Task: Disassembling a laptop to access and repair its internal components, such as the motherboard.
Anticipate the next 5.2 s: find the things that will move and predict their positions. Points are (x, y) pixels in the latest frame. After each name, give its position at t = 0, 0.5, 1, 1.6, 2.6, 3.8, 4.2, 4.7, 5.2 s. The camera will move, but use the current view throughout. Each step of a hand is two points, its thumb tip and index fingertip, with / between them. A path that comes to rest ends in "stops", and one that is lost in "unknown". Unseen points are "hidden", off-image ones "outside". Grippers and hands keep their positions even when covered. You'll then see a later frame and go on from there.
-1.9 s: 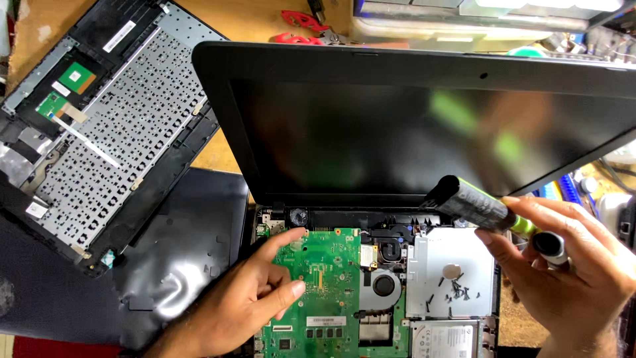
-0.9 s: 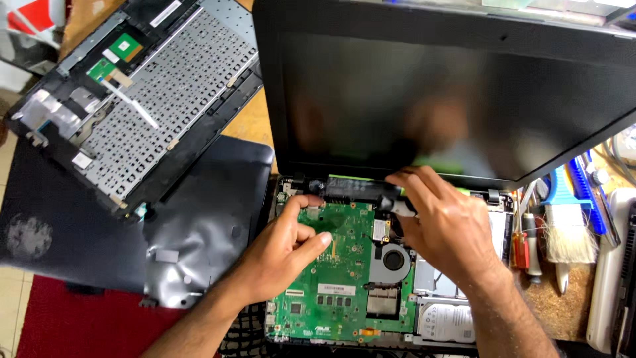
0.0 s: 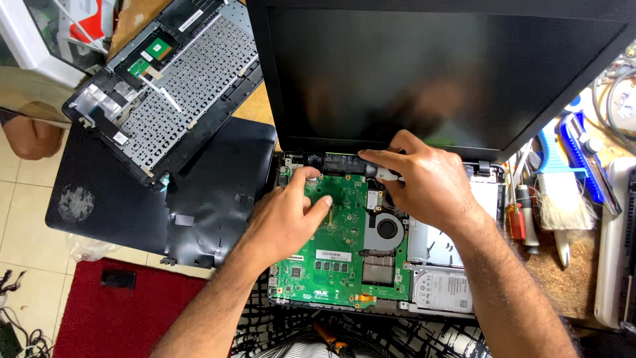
black and green laptop battery: (366, 165) (364, 166) (376, 164) (383, 161) (348, 166) (345, 167) (341, 168) (388, 167) (388, 167)
silver and black precision screwdriver: (386, 174) (378, 178) (375, 186) (377, 181) (369, 181) (363, 181) (363, 197) (365, 215) (451, 197)
left hand: (329, 202)/(319, 179) (315, 196)/(312, 177) (312, 185)/(316, 181) (311, 172)/(318, 176) (311, 171)/(319, 177) (335, 322)/(353, 265) (335, 320)/(352, 261) (340, 324)/(348, 242) (346, 313)/(355, 240)
right hand: (384, 179)/(367, 159) (392, 186)/(361, 161) (396, 178)/(355, 156) (389, 191)/(359, 156) (388, 178)/(360, 165) (391, 177)/(348, 154) (371, 181)/(349, 154) (378, 202)/(359, 176) (447, 192)/(412, 171)

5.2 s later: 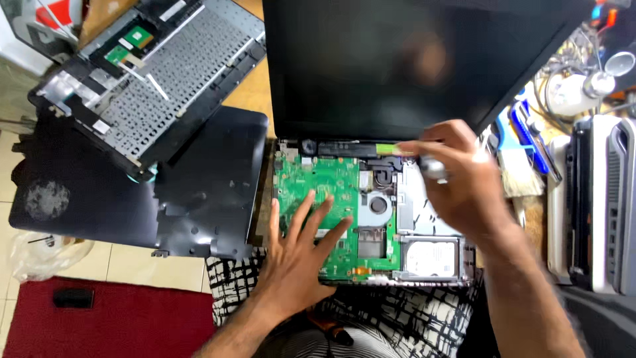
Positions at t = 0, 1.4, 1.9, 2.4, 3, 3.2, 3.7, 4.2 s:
silver and black precision screwdriver: (433, 168) (483, 236) (465, 264) (433, 265) (444, 313) (443, 318) (391, 311) (371, 303)
left hand: (339, 291)/(350, 215) (422, 224)/(423, 219) (436, 255)/(442, 250) (412, 243)/(411, 248) (360, 286)/(357, 278) (357, 288)/(358, 283) (360, 298)/(357, 286) (353, 301)/(358, 286)
right hand: (429, 165)/(400, 147) (471, 228)/(466, 221) (466, 271)/(453, 253) (423, 258)/(422, 245) (426, 310)/(427, 299) (422, 312)/(422, 303) (400, 319)/(398, 315) (387, 306)/(382, 310)

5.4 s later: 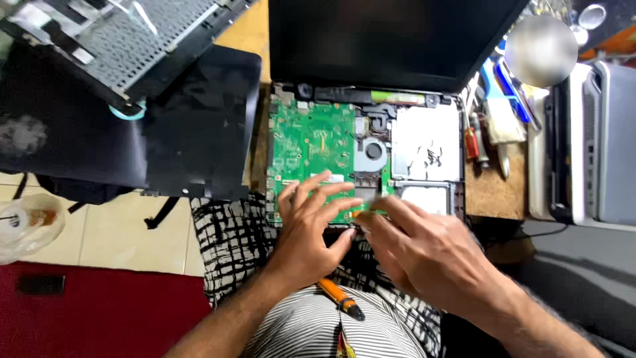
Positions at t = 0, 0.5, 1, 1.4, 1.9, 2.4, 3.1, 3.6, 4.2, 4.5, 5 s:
silver and black precision screwdriver: (366, 229) hidden hidden hidden (370, 220) (437, 210) (527, 197) (528, 196) (475, 182) (462, 176) (451, 163)
tiny black screw: hidden hidden hidden hidden hidden hidden hidden hidden (397, 177) (381, 178) (371, 167)
left hand: (354, 233)/(363, 203) (360, 238)/(363, 206) (340, 225)/(354, 260) (335, 218)/(355, 244) (335, 219)/(353, 244) (335, 220)/(346, 245) (426, 165)/(422, 164) (419, 152)/(416, 160) (399, 182)/(392, 185) (380, 183)/(379, 177) (366, 164)/(369, 173)
right hand: (375, 238)/(359, 217) (380, 239)/(355, 214) (360, 232)/(367, 222) (363, 233)/(357, 214) (362, 232)/(361, 214) (371, 234)/(356, 214) (529, 197)/(578, 183) (532, 196)/(572, 183) (479, 188)/(513, 168) (460, 181)/(499, 159) (448, 172)/(476, 149)

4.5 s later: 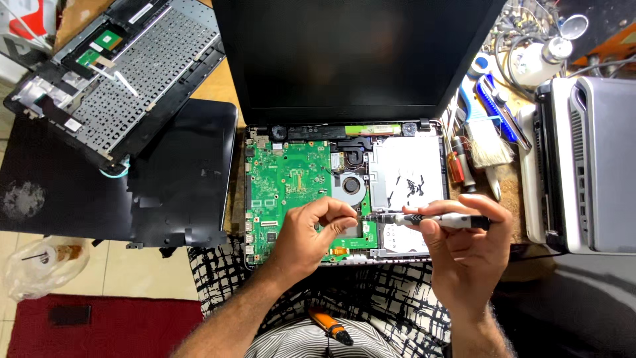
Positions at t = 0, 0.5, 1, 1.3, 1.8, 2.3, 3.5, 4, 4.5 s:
silver and black precision screwdriver: (429, 220) (411, 210) (415, 198) (407, 173) (381, 158) (358, 159) (342, 150) (346, 156) (435, 120)
tiny black screw: (357, 218) (345, 208) (345, 200) hidden hidden hidden hidden hidden hidden
left hand: (356, 224)/(355, 217) (338, 206)/(345, 214) (343, 202)/(344, 199) (332, 174)/(335, 155) (333, 159)/(337, 153) (332, 156)/(339, 155) (354, 163)/(356, 148) (339, 165)/(336, 167) (344, 164)/(342, 160)
right hand: (427, 225)/(464, 202) (409, 220)/(435, 196) (401, 205)/(427, 187) (393, 179)/(410, 159) (368, 162)/(366, 150) (351, 161)/(342, 155) (352, 150)/(345, 145) (349, 160)/(348, 146) (402, 132)/(398, 110)

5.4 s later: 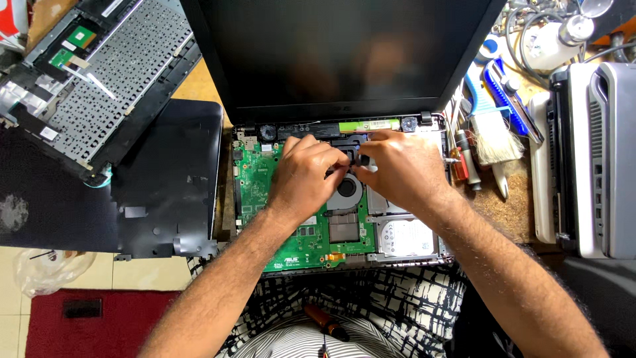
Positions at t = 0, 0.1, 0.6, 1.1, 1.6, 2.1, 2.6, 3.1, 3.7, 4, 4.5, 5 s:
silver and black precision screwdriver: (407, 160) (407, 161) (370, 151) (370, 155) (371, 155) (369, 155) (353, 153) (352, 147) (355, 144) (357, 141) (353, 142) (354, 135)
left hand: (345, 169)/(345, 167) (346, 169)/(345, 167) (347, 172)/(348, 174) (350, 165)/(350, 167) (346, 170)/(351, 168) (344, 166)/(347, 156) (327, 167)/(334, 141) (331, 155)/(301, 99) (337, 152)/(286, 94) (335, 152)/(285, 93) (339, 157)/(284, 93) (345, 147)/(283, 92)
right hand: (359, 170)/(361, 155) (358, 170)/(364, 157) (365, 164)/(371, 151) (363, 165)/(365, 150) (365, 164)/(366, 147) (365, 166)/(363, 148) (349, 160)/(339, 149) (346, 153)/(344, 147) (346, 148)/(348, 146) (345, 148)/(348, 143) (342, 151)/(356, 148) (349, 144)/(373, 150)

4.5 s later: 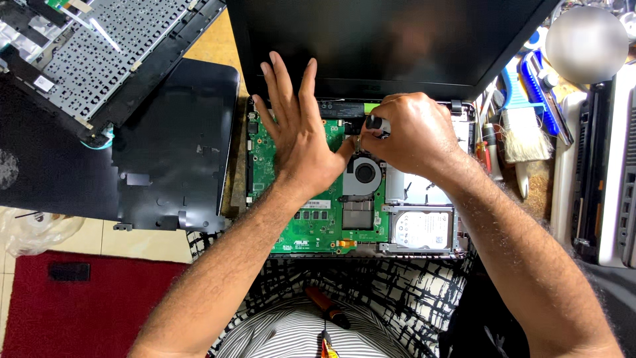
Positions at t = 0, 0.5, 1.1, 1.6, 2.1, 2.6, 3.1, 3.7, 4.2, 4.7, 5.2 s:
silver and black precision screwdriver: (377, 125) (378, 118) (390, 110) (379, 136) (476, 176) (506, 204) (547, 239) (452, 206) (454, 198) (427, 154) (410, 161)
left hand: (359, 139)/(312, 63) (367, 129)/(311, 61) (357, 134)/(316, 63) (362, 130)/(314, 63) (401, 161)/(401, 151) (424, 183)/(421, 185) (429, 212)/(409, 220) (354, 207)/(355, 205) (363, 206)/(362, 197) (378, 172)/(383, 166) (372, 185)/(385, 168)
right hand: (364, 133)/(378, 131) (371, 126)/(397, 135) (377, 131)/(376, 123) (369, 143)/(370, 136) (459, 175)/(456, 168) (472, 189)/(468, 183) (567, 214)/(527, 209) (435, 185)/(421, 193) (429, 209)/(463, 187) (411, 163)/(421, 148) (411, 162)/(409, 165)

